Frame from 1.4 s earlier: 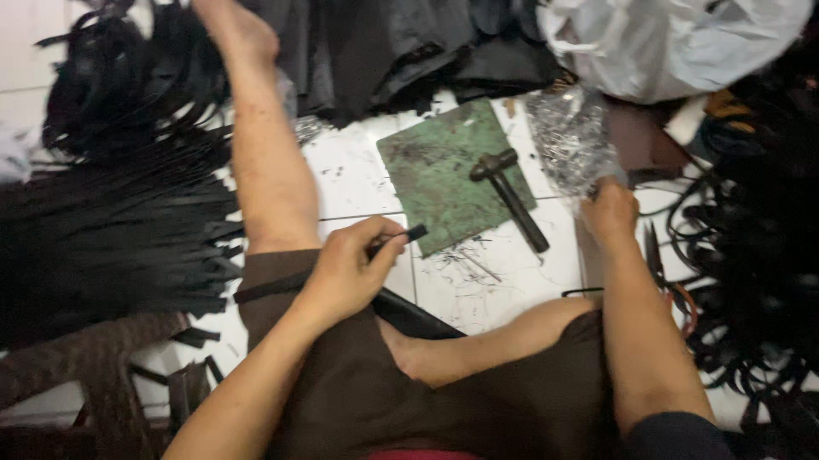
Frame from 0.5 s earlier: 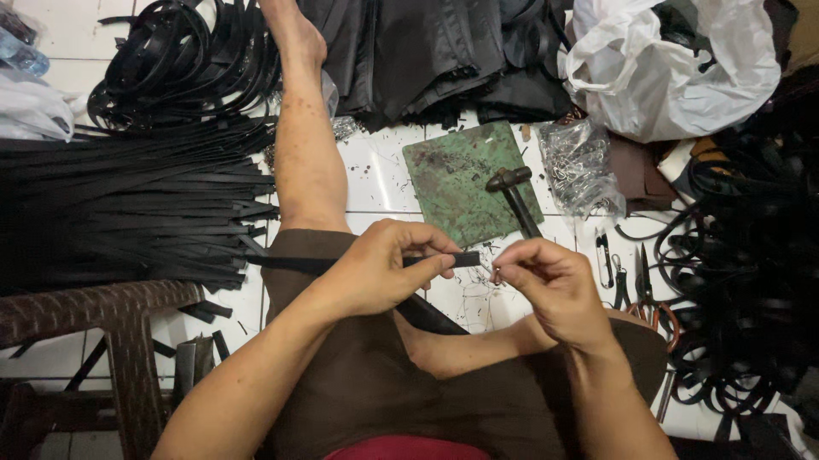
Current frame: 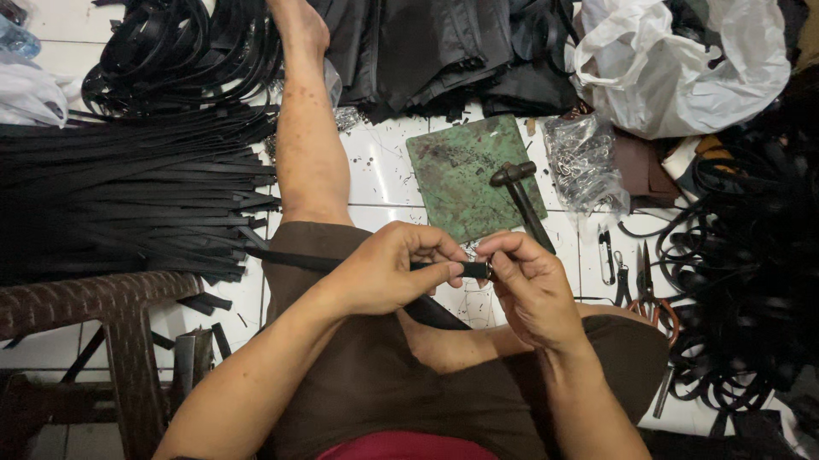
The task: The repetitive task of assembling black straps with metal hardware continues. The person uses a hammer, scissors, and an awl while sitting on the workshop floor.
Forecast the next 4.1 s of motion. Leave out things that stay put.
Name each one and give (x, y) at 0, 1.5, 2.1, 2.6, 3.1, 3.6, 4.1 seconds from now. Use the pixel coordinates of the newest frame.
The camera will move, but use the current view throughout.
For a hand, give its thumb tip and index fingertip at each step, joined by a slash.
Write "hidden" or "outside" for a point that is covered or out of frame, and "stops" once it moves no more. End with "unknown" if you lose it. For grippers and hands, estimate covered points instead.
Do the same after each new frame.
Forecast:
black strap: (335, 266) (342, 270) (349, 270) (349, 268) (409, 251) (327, 202) (421, 214)
metal snap hook: (490, 268) (486, 269) (484, 272) (491, 267) (517, 250) (446, 211) (444, 211)
left hand: (457, 270)/(467, 268) (469, 275)/(469, 274) (468, 278)/(469, 277) (470, 273)/(471, 278) (383, 251)/(381, 258) (271, 206)/(280, 182) (416, 211)/(420, 205)
right hand: (496, 251)/(482, 248) (482, 279)/(479, 274) (485, 277)/(477, 276) (488, 274)/(481, 275) (512, 254)/(511, 261) (443, 210)/(449, 222) (442, 213)/(448, 216)

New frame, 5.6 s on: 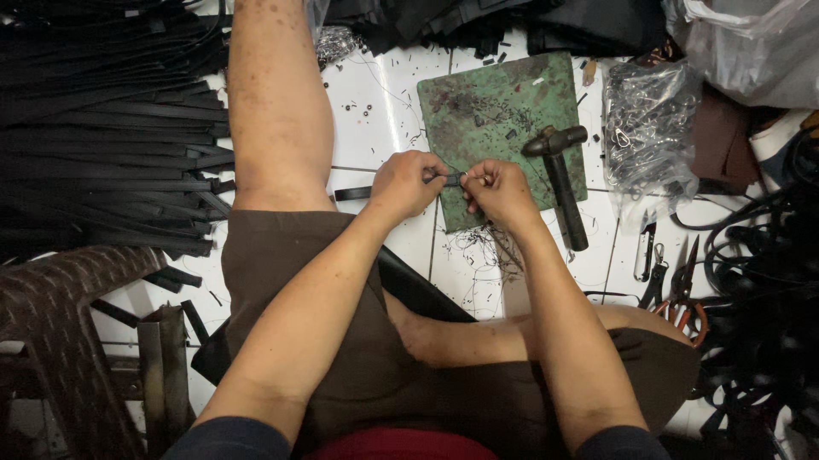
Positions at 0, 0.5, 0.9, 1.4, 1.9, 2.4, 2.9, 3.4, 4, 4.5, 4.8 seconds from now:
thin metal awl: hidden hidden hidden (512, 230) (498, 173) (512, 179) (501, 153) (483, 172) (481, 174) (473, 178) (463, 175)
left hand: (441, 181)/(444, 175) (443, 182)/(444, 172) (448, 186)/(450, 187) (448, 187)/(450, 186) (448, 188)/(448, 190) (446, 188)/(448, 189) (448, 189)/(447, 191) (449, 188)/(446, 191) (447, 188)/(444, 179) (462, 186)/(468, 165) (465, 181)/(469, 175)
right hand: (469, 183)/(463, 181) (463, 183)/(464, 180) (483, 184)/(483, 183) (510, 254)/(514, 246) (501, 171)/(504, 166) (521, 169)/(550, 138) (498, 180)/(490, 161) (474, 171)/(470, 168) (471, 175)/(468, 173) (459, 181)/(457, 184) (474, 180)/(477, 169)

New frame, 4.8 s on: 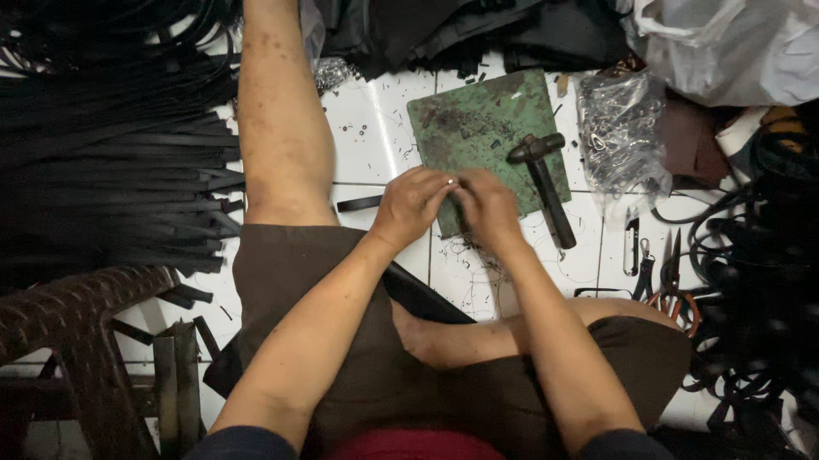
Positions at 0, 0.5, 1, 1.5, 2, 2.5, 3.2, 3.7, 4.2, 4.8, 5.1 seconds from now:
black strap: (371, 202) (369, 204) (372, 202) (368, 205) (367, 196) (483, 310) (468, 345) (516, 415) (461, 384) (532, 412) (435, 249)
metal snap hook: (457, 189) (463, 190) (465, 187) (463, 186) (461, 193) (517, 300) (501, 336) (537, 416) (588, 451) hidden hidden
thin metal awl: (450, 183) (449, 189) (453, 187) (455, 200) (457, 213) (483, 302) (556, 390) (578, 398) (651, 453) (489, 327) (421, 274)
hammer: (546, 189) (531, 180) (504, 204) (534, 175) (544, 199) stops
left hand: (452, 187)/(456, 181) (445, 191)/(452, 188) (442, 195)/(451, 192) (446, 195)/(446, 186) (447, 207)/(445, 197) (483, 319)/(496, 305) (463, 367)/(467, 339) (513, 451)/(516, 411) (494, 322)/(443, 296) (488, 402)/(477, 377) (426, 276)/(458, 287)
right hand: (462, 187)/(464, 177) (528, 191)/(533, 181) (506, 225)/(497, 201) (529, 187)/(539, 162) (467, 227)/(467, 221) (491, 319)/(475, 311) (545, 418)/(540, 391) (537, 406)/(530, 383) (599, 457)/(586, 436) outside/(697, 436) (552, 277)/(559, 272)

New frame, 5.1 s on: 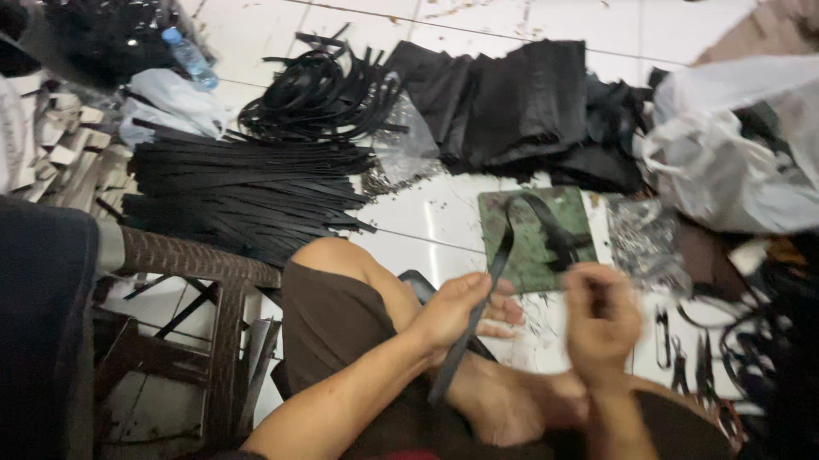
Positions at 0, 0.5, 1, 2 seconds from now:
black strap: (499, 262) (381, 163) (305, 73) hidden
thin metal awl: (489, 272) (429, 221) (557, 314) (607, 306)
left hand: (490, 278)/(511, 296) (391, 150)/(396, 160) (307, 85)/(307, 85) (296, 259)/(298, 250)
right hand: (581, 279)/(586, 276) (421, 222)/(421, 207) (551, 315)/(553, 310) (620, 295)/(626, 303)

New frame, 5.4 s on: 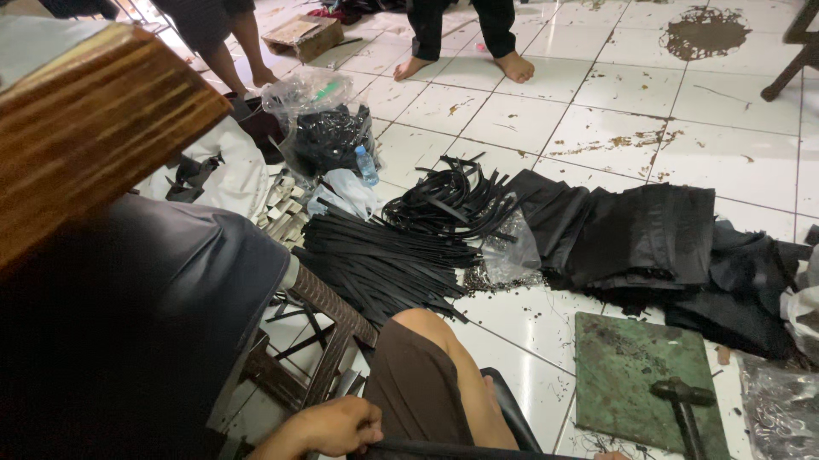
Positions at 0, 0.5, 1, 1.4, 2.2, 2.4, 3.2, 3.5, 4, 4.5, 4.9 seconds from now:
thin metal awl: hidden hidden hidden hidden hidden hidden (652, 453) hidden hidden hidden outside
black strap: (467, 452) (482, 417) (480, 381) (470, 372) (463, 377) (457, 373) (450, 359) (514, 330) (573, 385) (570, 388) (561, 404)
small black thread snips: hidden hidden hidden hidden outside outside outside outside outside outside (643, 446)
left hand: (378, 436)/(368, 440) (378, 386)/(367, 387) (368, 319)/(366, 326) (360, 316)/(360, 317) (562, 437)/(560, 426) (555, 430)/(555, 422) (555, 394)/(562, 397) (511, 339)/(513, 336) (585, 398)/(587, 400) (590, 399)/(589, 411) (583, 415)/(592, 424)

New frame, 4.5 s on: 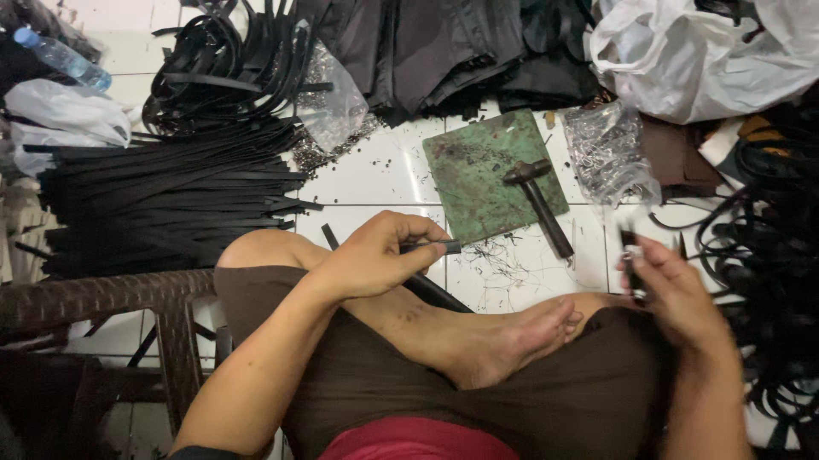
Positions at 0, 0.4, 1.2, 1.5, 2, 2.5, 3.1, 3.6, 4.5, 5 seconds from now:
black strap: (422, 247) (418, 270) (421, 277) (457, 268) (461, 272) (462, 280) (464, 288) (451, 269) (441, 297) (469, 251)
small black thread snips: (632, 262) (495, 292) (489, 291) (517, 300) (499, 303) (504, 297) (496, 299) (504, 293) (507, 281) (621, 249)
left hand: (444, 248)/(448, 258) (441, 272)/(452, 272) (443, 285)/(450, 289) (443, 274)/(452, 268) (450, 275)/(454, 271) (453, 291)/(458, 281) (453, 298)/(460, 286) (457, 281)/(464, 281) (460, 272)/(470, 282) (466, 253)/(475, 252)
right hand: (632, 265)/(623, 242) (487, 301)/(481, 269) (481, 289)/(470, 271) (505, 306)/(501, 280) (482, 312)/(482, 274) (491, 304)/(486, 283) (485, 304)/(476, 284) (476, 300)/(479, 268) (485, 278)/(480, 260) (620, 254)/(622, 253)

